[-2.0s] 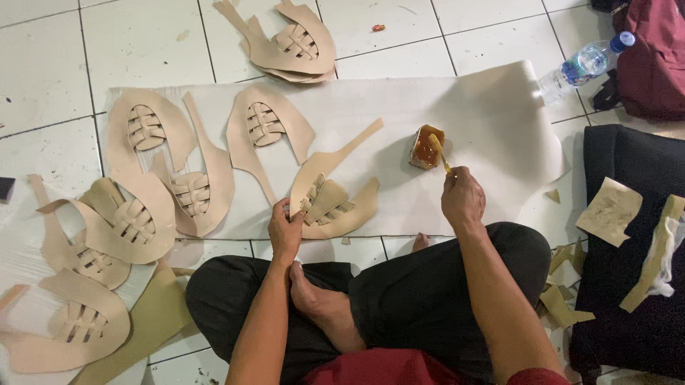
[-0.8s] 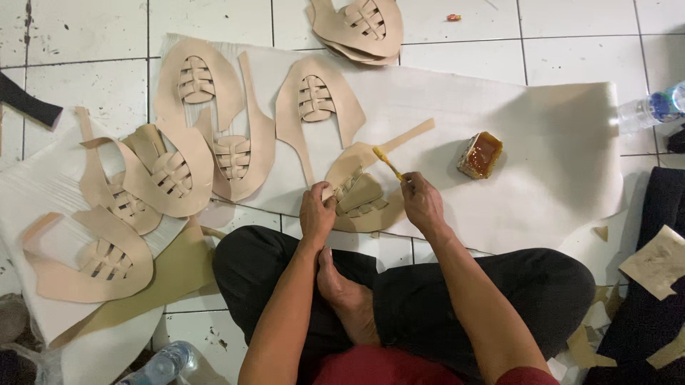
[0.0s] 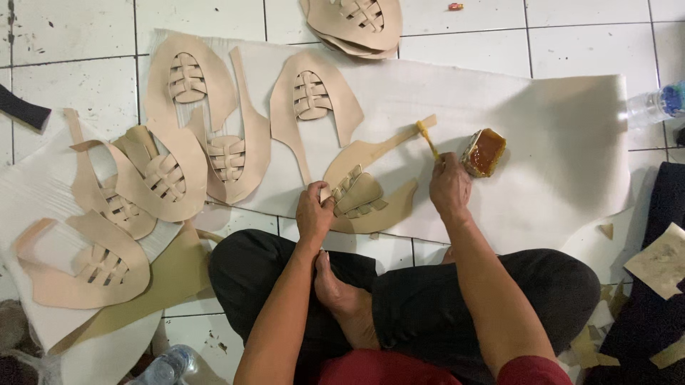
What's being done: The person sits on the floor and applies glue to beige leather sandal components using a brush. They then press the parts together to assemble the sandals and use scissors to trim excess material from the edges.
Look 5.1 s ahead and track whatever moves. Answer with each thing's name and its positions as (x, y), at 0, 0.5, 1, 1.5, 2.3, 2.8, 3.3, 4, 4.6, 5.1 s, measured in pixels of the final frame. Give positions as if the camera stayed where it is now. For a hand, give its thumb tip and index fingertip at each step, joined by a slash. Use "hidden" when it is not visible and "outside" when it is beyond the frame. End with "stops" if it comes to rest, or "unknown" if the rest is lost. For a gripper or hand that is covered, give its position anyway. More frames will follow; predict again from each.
yellow glue brush: (432, 148) (442, 142) (444, 142) (410, 157) (449, 138) (499, 159) (502, 181) (389, 196) (380, 181) (389, 157)
right hand: (440, 167)/(441, 165) (448, 165)/(448, 163) (451, 164)/(452, 165) (420, 177)/(421, 176) (455, 161)/(453, 162) (503, 183)/(504, 186) (509, 201)/(510, 208) (402, 217)/(402, 213) (389, 196)/(394, 199) (400, 180)/(400, 178)

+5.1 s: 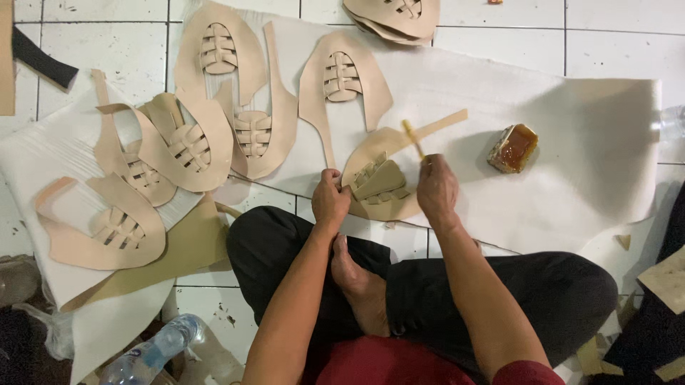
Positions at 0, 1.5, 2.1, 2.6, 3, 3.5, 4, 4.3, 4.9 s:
yellow glue brush: (417, 145) (390, 165) (451, 152) (528, 174) (522, 188) (391, 168) (377, 196) (382, 211) (489, 184)
right hand: (427, 169)/(426, 168) (409, 181)/(408, 190) (462, 173)/(462, 178) (536, 192)/(536, 200) (532, 212)/(531, 219) (404, 187)/(405, 188) (392, 214)/(395, 217) (397, 228)/(403, 230) (499, 208)/(500, 209)

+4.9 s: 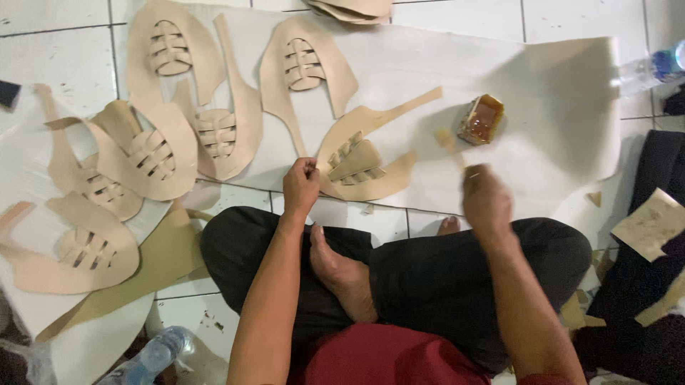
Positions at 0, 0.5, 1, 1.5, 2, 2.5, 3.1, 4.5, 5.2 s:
yellow glue brush: (458, 158) (506, 135) (477, 162) (387, 191) (396, 179) (419, 164) (495, 140) (428, 158) (423, 180)
right hand: (470, 181)/(471, 182) (514, 162)/(513, 164) (489, 185)/(490, 186) (401, 208)/(402, 205) (413, 200)/(414, 202) (429, 183)/(430, 186) (505, 159)/(506, 166) (439, 175)/(438, 179) (438, 196)/(438, 199)

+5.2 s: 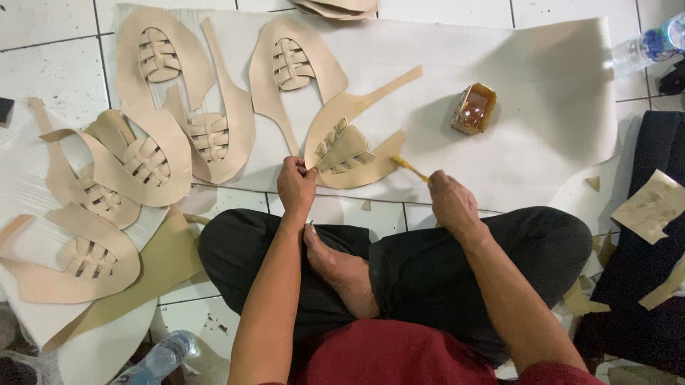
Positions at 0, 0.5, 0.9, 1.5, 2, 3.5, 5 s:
yellow glue brush: (417, 172) (418, 175) (397, 170) (420, 166) (418, 168) (413, 173) hidden
beige leather sandal upper: (346, 147) (346, 146) (345, 145) (345, 147) (346, 147) (344, 149) (387, 174)
left hand: (316, 176)/(304, 169) (316, 175)/(304, 168) (316, 175)/(304, 169) (316, 175)/(304, 170) (316, 176)/(304, 170) (316, 176)/(305, 171) (342, 213)/(345, 191)
right hand: (433, 187)/(434, 191) (436, 189)/(436, 190) (412, 187)/(413, 185) (436, 180)/(433, 183) (435, 181)/(435, 182) (435, 203)/(435, 195) (422, 184)/(415, 175)

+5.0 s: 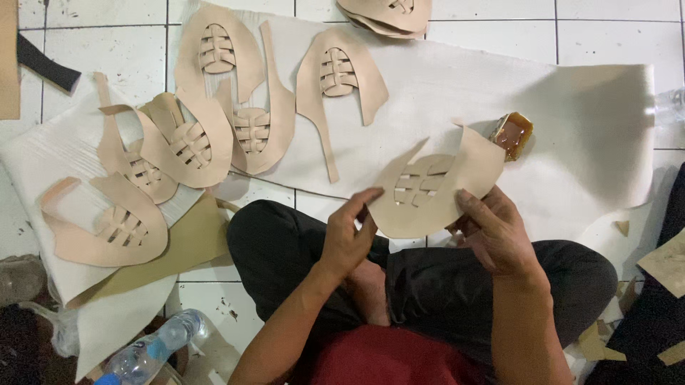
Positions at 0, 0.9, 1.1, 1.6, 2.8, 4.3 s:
beige leather sandal upper: (425, 182) (385, 102) (381, 138) (381, 147) (379, 150) (377, 154)
left hand: (375, 213)/(380, 193) (353, 140)/(344, 117) (354, 170)/(349, 152) (354, 178)/(350, 161) (347, 175)/(346, 162) (346, 180)/(344, 165)
right hand: (460, 195)/(451, 187) (417, 107)/(415, 106) (408, 139)/(407, 140) (406, 147)/(405, 152) (403, 155)/(405, 158) (408, 161)/(413, 166)

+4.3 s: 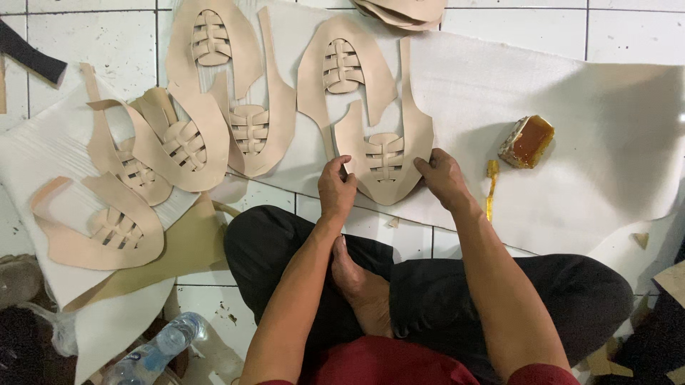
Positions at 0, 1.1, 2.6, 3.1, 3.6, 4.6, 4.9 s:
left hand: (350, 183)/(349, 167) (367, 180)/(371, 162) (403, 195)/(406, 161) (403, 196)/(406, 161) (402, 195)/(405, 161) (389, 136)/(366, 105) (418, 100)/(397, 64)
right hand: (416, 165)/(422, 170) (419, 173)/(430, 167) (406, 90)/(408, 83) (406, 84)/(409, 73) (399, 71)/(404, 58) (432, 200)/(425, 198) (419, 190)/(417, 190)

